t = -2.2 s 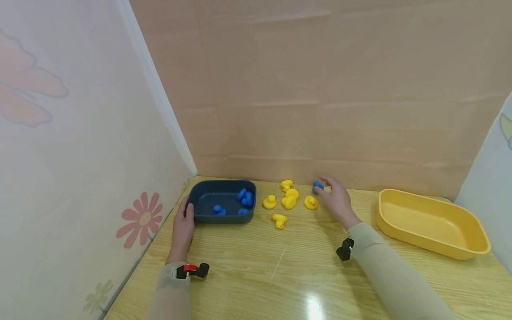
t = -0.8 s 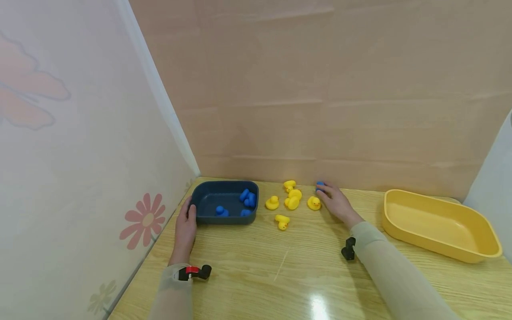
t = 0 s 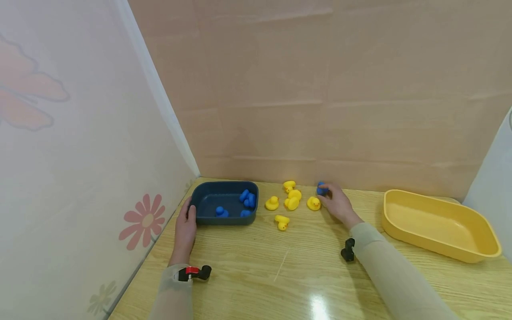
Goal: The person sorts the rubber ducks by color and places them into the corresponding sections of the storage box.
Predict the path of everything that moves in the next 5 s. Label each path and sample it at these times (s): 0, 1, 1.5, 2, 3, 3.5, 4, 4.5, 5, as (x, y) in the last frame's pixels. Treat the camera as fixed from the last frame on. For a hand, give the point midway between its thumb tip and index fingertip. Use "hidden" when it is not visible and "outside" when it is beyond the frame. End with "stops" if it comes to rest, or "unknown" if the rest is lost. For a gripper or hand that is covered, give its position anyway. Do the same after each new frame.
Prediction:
blue rubber duck: (322, 188) (300, 184) (271, 193) (254, 199) (231, 201) stops
right hand: (324, 193) (303, 188) (275, 199) (257, 204) (246, 204) (254, 205) (273, 206) (298, 209) (327, 213)

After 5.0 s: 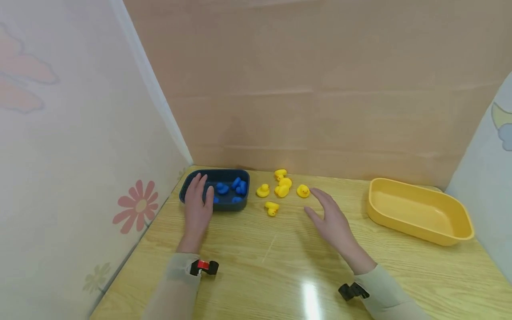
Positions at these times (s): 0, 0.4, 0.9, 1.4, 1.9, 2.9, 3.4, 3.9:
yellow plastic tray: (418, 212) (418, 212) (418, 212) (418, 212) (418, 212) (417, 211) (405, 208) (382, 202)
left hand: (210, 182) (236, 184) (263, 188) (277, 196) (280, 199) (278, 207) stops
right hand: (313, 200) (336, 202) (369, 207) (413, 214) (457, 222) (481, 231) (462, 219) (434, 208)

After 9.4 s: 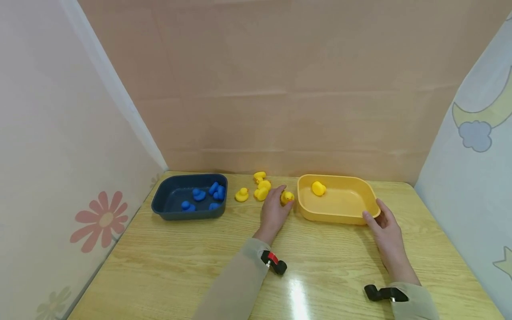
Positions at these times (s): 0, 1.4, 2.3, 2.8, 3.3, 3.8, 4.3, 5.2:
yellow rubber duck: (287, 197) (326, 210) stops
yellow rubber duck: (261, 194) (261, 194) (261, 194) (264, 193) (266, 195) (268, 197) (270, 192) (290, 187)
left hand: (294, 194) (314, 193) (271, 187) (271, 191) (272, 194) (271, 196) (274, 191) (295, 187)

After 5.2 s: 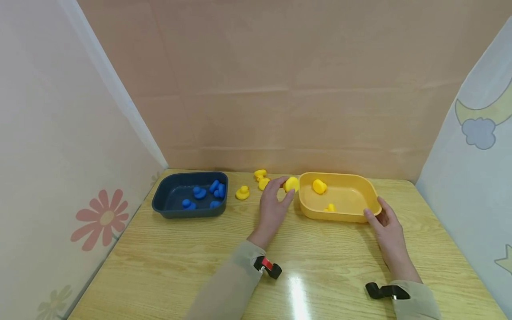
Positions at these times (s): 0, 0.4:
yellow rubber duck: (291, 185) (305, 188)
left hand: (297, 186) (310, 188)

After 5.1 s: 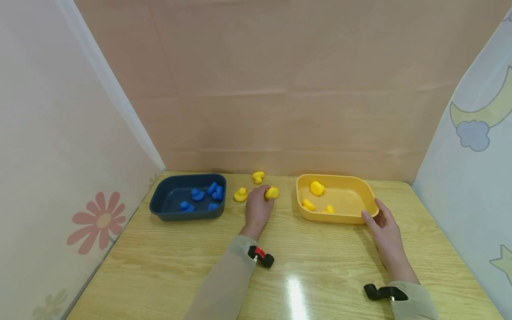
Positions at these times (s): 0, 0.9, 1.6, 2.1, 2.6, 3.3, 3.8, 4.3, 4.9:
yellow rubber duck: (272, 193) (293, 188) (315, 193) (343, 194) stops
left hand: (276, 194) (297, 191) (321, 196) (309, 193) (278, 187) (253, 188) (251, 190) stops

